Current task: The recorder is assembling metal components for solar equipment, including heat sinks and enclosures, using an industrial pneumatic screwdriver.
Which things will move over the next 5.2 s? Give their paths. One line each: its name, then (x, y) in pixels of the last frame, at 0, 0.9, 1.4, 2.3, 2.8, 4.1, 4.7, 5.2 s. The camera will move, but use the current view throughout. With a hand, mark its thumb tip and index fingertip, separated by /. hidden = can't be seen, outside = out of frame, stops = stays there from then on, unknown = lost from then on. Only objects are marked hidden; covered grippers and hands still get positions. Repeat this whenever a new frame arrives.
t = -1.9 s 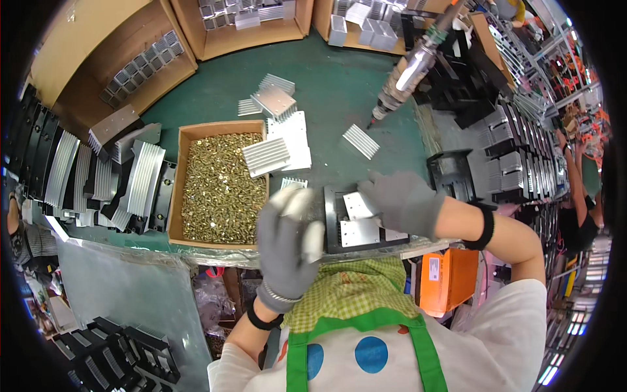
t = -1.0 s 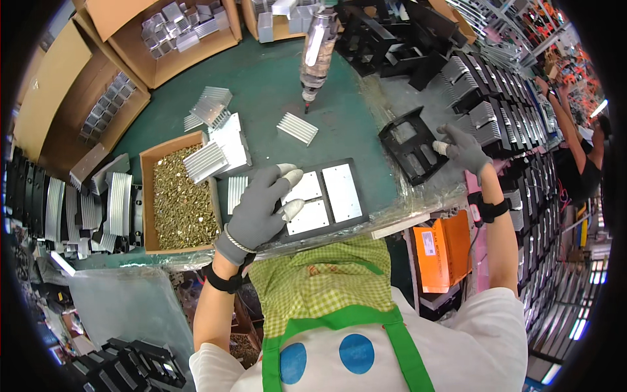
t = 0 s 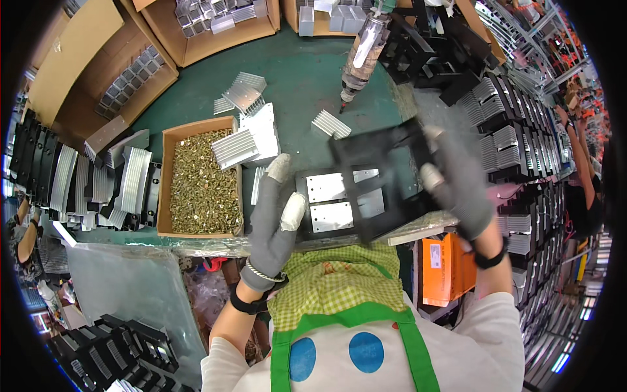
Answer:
black metal enclosure: (387, 179) (346, 200) stops
pneumatic screwdriver: (363, 55) (363, 55) (359, 53) (453, 104) (530, 182) (461, 279) (412, 243) (409, 228)
left hand: (300, 202)/(283, 161) (315, 207)/(293, 166) (209, 206)/(196, 182) (152, 178)/(157, 173) (301, 239)/(315, 242) (352, 247)/(365, 273) (339, 229)/(360, 244) (343, 229)/(361, 245)
right hand: (426, 169)/(426, 133) (375, 202)/(383, 168) (356, 74)/(368, 46) (419, 133)/(416, 121) (479, 229)/(457, 132) (444, 202)/(382, 210) (438, 237)/(436, 176) (424, 222)/(400, 181)

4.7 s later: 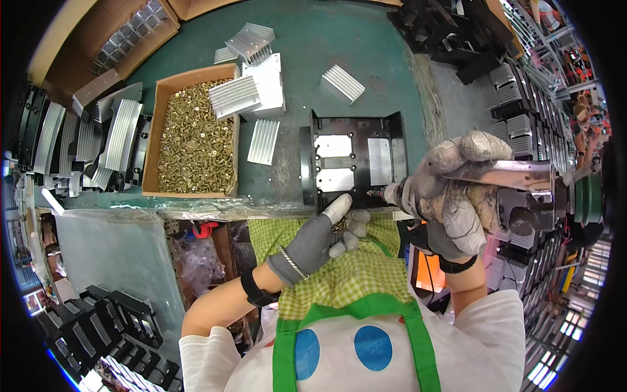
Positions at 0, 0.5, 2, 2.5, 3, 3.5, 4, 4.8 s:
pneumatic screwdriver: (485, 194) (472, 185) (493, 240) (499, 230) (494, 233) (489, 236) (481, 191) (495, 241)
handful of brass screws: (340, 227) (343, 228) (357, 247) (355, 246) (358, 245) hidden hidden hidden
left hand: (343, 196)/(365, 215) (349, 196)/(365, 217) (369, 218)/(377, 245) (368, 213)/(379, 239) (368, 210)/(375, 245) (370, 216)/(379, 245) (363, 230)/(376, 233) (369, 213)/(382, 238)
right hand: (467, 209)/(466, 141) (448, 192)/(423, 144) (494, 227)/(463, 161) (497, 211)/(474, 145) (488, 222)/(476, 151) (484, 249)/(488, 170) (447, 198)/(451, 138) (458, 233)/(463, 169)

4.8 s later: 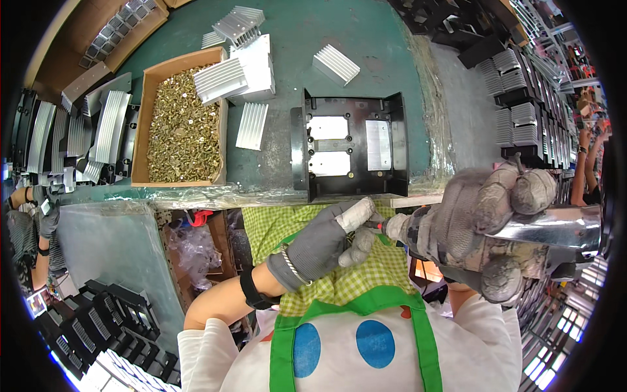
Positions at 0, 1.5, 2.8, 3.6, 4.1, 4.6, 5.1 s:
pneumatic screwdriver: (502, 240) (500, 79) (424, 50) (502, 179) (471, 233) (418, 144) (459, 219)
handful of brass screws: hidden hidden hidden (342, 219) (330, 229) (337, 229) (343, 229)
left hand: (364, 201)/(378, 228) (364, 181)/(379, 199) (354, 216)/(371, 224) (347, 180)/(365, 209) (318, 190)/(351, 221) (320, 219)/(339, 223) (334, 217)/(349, 214)
right hand: (460, 227)/(467, 155) (493, 71)/(485, 23) (404, 75)/(376, 22) (513, 231)/(493, 101) (453, 263)/(438, 139) (343, 158)/(341, 71) (420, 270)/(429, 150)

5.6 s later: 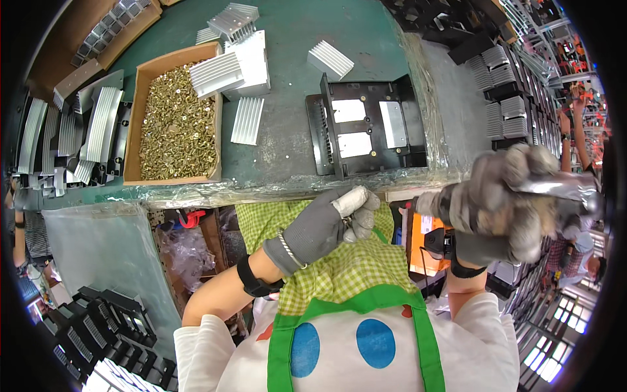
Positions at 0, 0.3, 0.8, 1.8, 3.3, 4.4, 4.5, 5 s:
pneumatic screwdriver: (514, 204) (499, 205) (495, 220) (468, 90) (402, 54) (491, 207) (495, 181) (394, 22)
handful of brass screws: (348, 222) (338, 227) hidden hidden hidden hidden (324, 210) hidden
left hand: (360, 192)/(376, 204) (345, 186)/(365, 211) (344, 185)/(365, 214) (322, 195)/(342, 200) (308, 186)/(326, 189) (315, 169)/(346, 199) (309, 165)/(349, 186) (191, 161)/(214, 143)
right hand: (512, 220)/(529, 143) (471, 199)/(480, 112) (457, 235)/(465, 137) (418, 106)/(402, 51) (366, 65)/(354, 41) (448, 215)/(443, 159) (451, 184)/(441, 126) (311, 31)/outside

